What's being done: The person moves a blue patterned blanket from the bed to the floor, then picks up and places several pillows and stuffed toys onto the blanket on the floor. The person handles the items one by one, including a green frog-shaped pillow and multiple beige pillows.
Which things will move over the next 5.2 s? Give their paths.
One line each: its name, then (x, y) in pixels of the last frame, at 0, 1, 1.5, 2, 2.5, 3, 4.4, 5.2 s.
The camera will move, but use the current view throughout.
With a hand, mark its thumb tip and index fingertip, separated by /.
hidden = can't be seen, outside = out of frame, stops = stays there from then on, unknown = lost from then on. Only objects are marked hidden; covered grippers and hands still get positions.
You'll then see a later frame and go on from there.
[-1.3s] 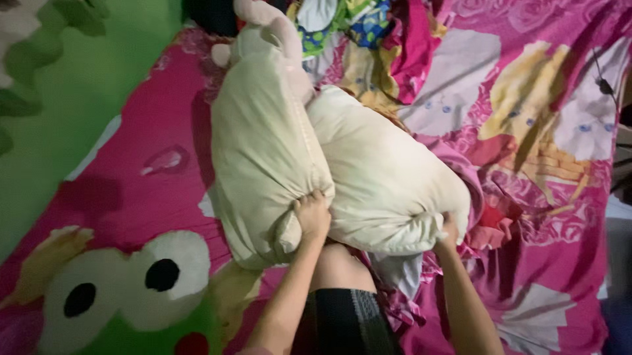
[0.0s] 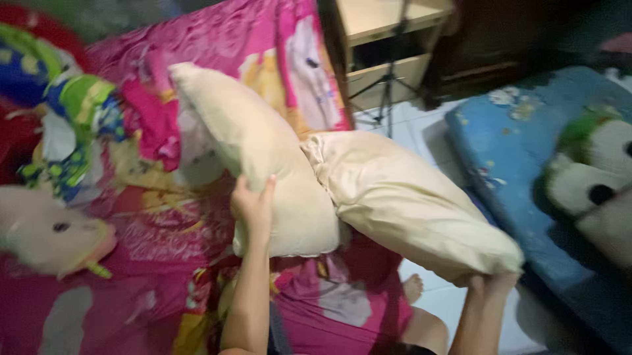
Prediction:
beige pillow: (265, 163) (417, 178) (479, 119) (449, 121) (472, 110) (507, 124) (520, 97) (520, 97)
beige pillow with loose satin case: (410, 207) (538, 295) (619, 263) (622, 177) outside outside outside hidden
left hand: (272, 179)/(256, 175) (423, 138)/(418, 121) (521, 70)/(521, 47) (505, 49)/(500, 34) (539, 39)/(534, 26) (605, 51)/(600, 34) (507, 139)/(497, 137) (403, 183)/(385, 165)
right hand: (506, 237)/(498, 225) (560, 310)/(561, 296) outside outside outside outside (582, 163)/(590, 147) (467, 210)/(467, 193)

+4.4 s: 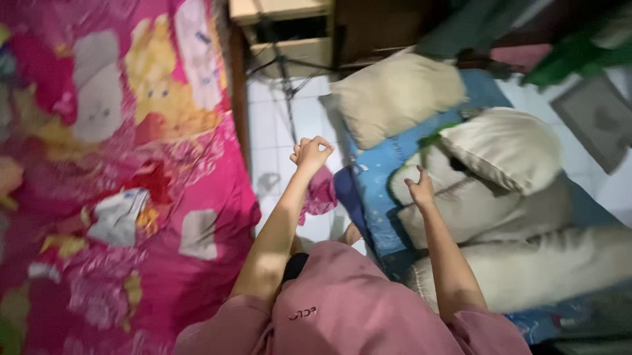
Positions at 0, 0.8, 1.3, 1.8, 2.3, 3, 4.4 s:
crumpled pink patterned cloth: (319, 192) (319, 192) (323, 196) (304, 193) (223, 129) (164, 232) (104, 235)
left hand: (333, 150)/(328, 146) (250, 179)/(232, 159) (249, 176)/(234, 161) (259, 186)/(244, 175) (244, 182)/(209, 171) (162, 256)/(151, 250) (53, 299)/(50, 303)
right hand: (405, 178)/(419, 162) (327, 203)/(333, 186) (325, 201)/(326, 189) (300, 179)/(304, 177) (233, 180)/(223, 163) (190, 231)/(182, 228) (83, 233)/(54, 203)

